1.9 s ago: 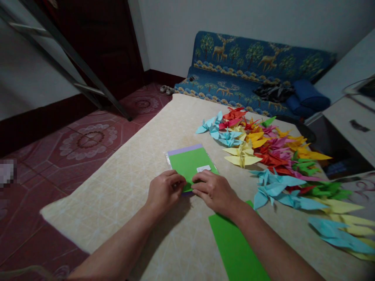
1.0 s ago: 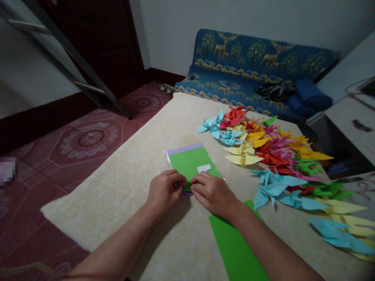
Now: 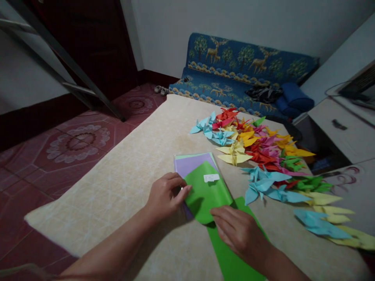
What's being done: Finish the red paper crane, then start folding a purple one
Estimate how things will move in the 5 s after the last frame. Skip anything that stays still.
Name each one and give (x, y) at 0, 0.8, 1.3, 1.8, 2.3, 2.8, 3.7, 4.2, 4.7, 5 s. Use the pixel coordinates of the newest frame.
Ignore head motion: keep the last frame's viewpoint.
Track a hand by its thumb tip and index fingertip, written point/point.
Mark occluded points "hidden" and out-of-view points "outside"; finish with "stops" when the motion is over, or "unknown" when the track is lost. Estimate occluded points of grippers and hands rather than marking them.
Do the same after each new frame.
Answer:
green paper sheet: (207, 193) (207, 209) (243, 248) (249, 253) (229, 260) (134, 152) (124, 134) (145, 162) (138, 163) (137, 163)
stack of green paper sheets: (236, 251) (236, 251) (236, 251) (246, 253) (224, 254) (135, 154) (124, 137) (146, 163) (139, 165) (140, 164)
plastic pack of origami paper: (196, 175) (177, 165) (164, 164) (152, 170) stops
purple paper sheet: (189, 167) (178, 166) (165, 165) (156, 168) stops
left hand: (188, 184)/(187, 187) (165, 144)/(159, 147) (159, 150)/(157, 143) (221, 259)/(225, 232) (205, 219)/(199, 213) (132, 138)/(135, 144) (119, 124)/(122, 128) (141, 143)/(140, 142) (146, 196)/(154, 166) (148, 195)/(155, 170)
right hand: (220, 222)/(211, 223) (228, 247)/(217, 249) outside/(269, 267) (252, 242)/(259, 225) (231, 233)/(223, 209) (190, 183)/(189, 182) (170, 177)/(171, 175) (168, 234)/(166, 218) unknown

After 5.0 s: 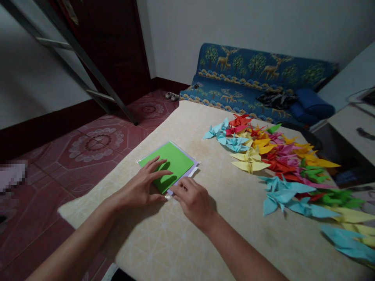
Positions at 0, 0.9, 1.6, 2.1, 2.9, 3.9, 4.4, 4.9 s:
purple paper sheet: (181, 178) (188, 182) (189, 188) (190, 186) (188, 188) (211, 193) (205, 186) (204, 186)
left hand: (166, 198)/(173, 174) (175, 215)/(185, 190) (179, 210)/(184, 201) (184, 206)/(187, 208) (183, 212)/(186, 213) (192, 214)/(196, 183) (189, 201)/(194, 174) (189, 198)/(194, 173)
right hand: (177, 193)/(172, 192) (184, 204)/(177, 206) (199, 200)/(197, 197) (201, 191)/(202, 190) (205, 184)/(206, 183) (233, 200)/(232, 198) (229, 190)/(233, 185) (214, 173)/(217, 168)

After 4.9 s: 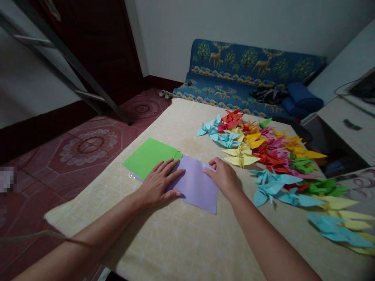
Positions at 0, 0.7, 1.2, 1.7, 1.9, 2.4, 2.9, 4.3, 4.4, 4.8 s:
plastic pack of origami paper: (161, 168) (162, 162) (159, 160) stops
purple paper sheet: (195, 183) (241, 239) (239, 241) (231, 188) (219, 201) (211, 210) (213, 202) stops
left hand: (180, 195)/(185, 171) (178, 178)/(182, 161) (174, 173)/(177, 157) (207, 196)/(208, 156) (199, 215)/(216, 205) (193, 225)/(203, 225) (193, 196)/(190, 199) (192, 191)/(186, 198) stops
right hand: (206, 169)/(208, 164) (233, 197)/(234, 190) (237, 206)/(234, 200) (261, 197)/(259, 199) (242, 228)/(234, 233) (232, 236)/(224, 233) (230, 204)/(234, 199) (234, 201)/(231, 200) stops

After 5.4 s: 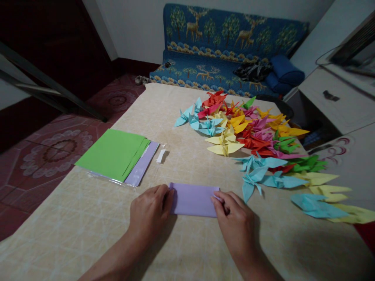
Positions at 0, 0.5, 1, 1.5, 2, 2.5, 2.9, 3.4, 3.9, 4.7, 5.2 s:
purple paper sheet: (195, 200) (193, 200) (192, 200) (194, 200) (194, 202) (194, 202) (193, 202) (193, 202) (202, 194) (198, 221) (200, 225)
left hand: (171, 192)/(166, 200) (168, 191)/(165, 199) (202, 206)/(209, 203) (199, 224)/(203, 194) (212, 224)/(212, 193) unknown
right hand: (217, 197)/(215, 196) (215, 197)/(216, 203) (216, 197)/(215, 202) (219, 196)/(220, 192) (161, 229)/(180, 187) (168, 230)/(189, 184) (205, 225)/(214, 192) (208, 204)/(210, 195) (208, 212)/(209, 207) (222, 223)/(202, 223) (226, 239)/(202, 231)

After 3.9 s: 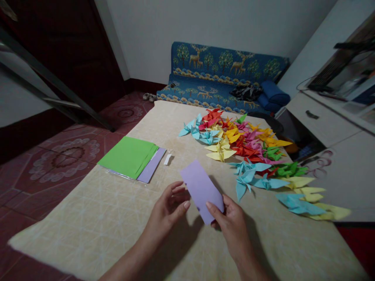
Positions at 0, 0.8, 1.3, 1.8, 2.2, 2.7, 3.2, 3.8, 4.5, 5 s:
purple paper sheet: (202, 190) (198, 209) (200, 216) (197, 196) (196, 199) (196, 198) stops
left hand: (189, 201)/(184, 185) (190, 197)/(195, 194) (183, 238)/(203, 218) (193, 199)/(187, 206) (197, 213)/(191, 219) (189, 198)/(186, 206) (188, 194)/(184, 204) (187, 194)/(183, 203) (189, 194)/(190, 190) (187, 197)/(191, 190)
right hand: (206, 202)/(208, 202) (218, 211)/(201, 208) (222, 229)/(201, 221) (203, 195)/(207, 200) (205, 198)/(208, 202) (207, 194)/(208, 201) (208, 193)/(209, 199) (209, 194)/(208, 198) (209, 193)/(211, 196) (168, 240)/(189, 198)

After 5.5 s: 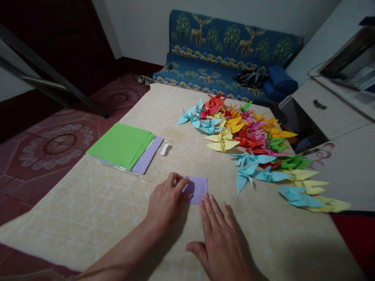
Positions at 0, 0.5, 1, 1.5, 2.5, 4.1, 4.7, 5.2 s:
purple paper sheet: (196, 190) (195, 190) (196, 187) (199, 185) (201, 178) (205, 179) (200, 176) (200, 174)
left hand: (187, 191)/(189, 183) (191, 202)/(190, 191) (186, 199)/(186, 184) (196, 189)/(193, 178) (196, 173)/(189, 183) (196, 176)/(186, 194) (188, 168)/(192, 168) (193, 174)/(193, 163)
right hand: (184, 242)/(199, 202) (207, 205)/(199, 198) (198, 195)/(199, 172) (203, 180)/(206, 182) (206, 176)/(206, 187) (214, 174)/(214, 185) (210, 178)/(206, 174) (215, 175)/(208, 172)

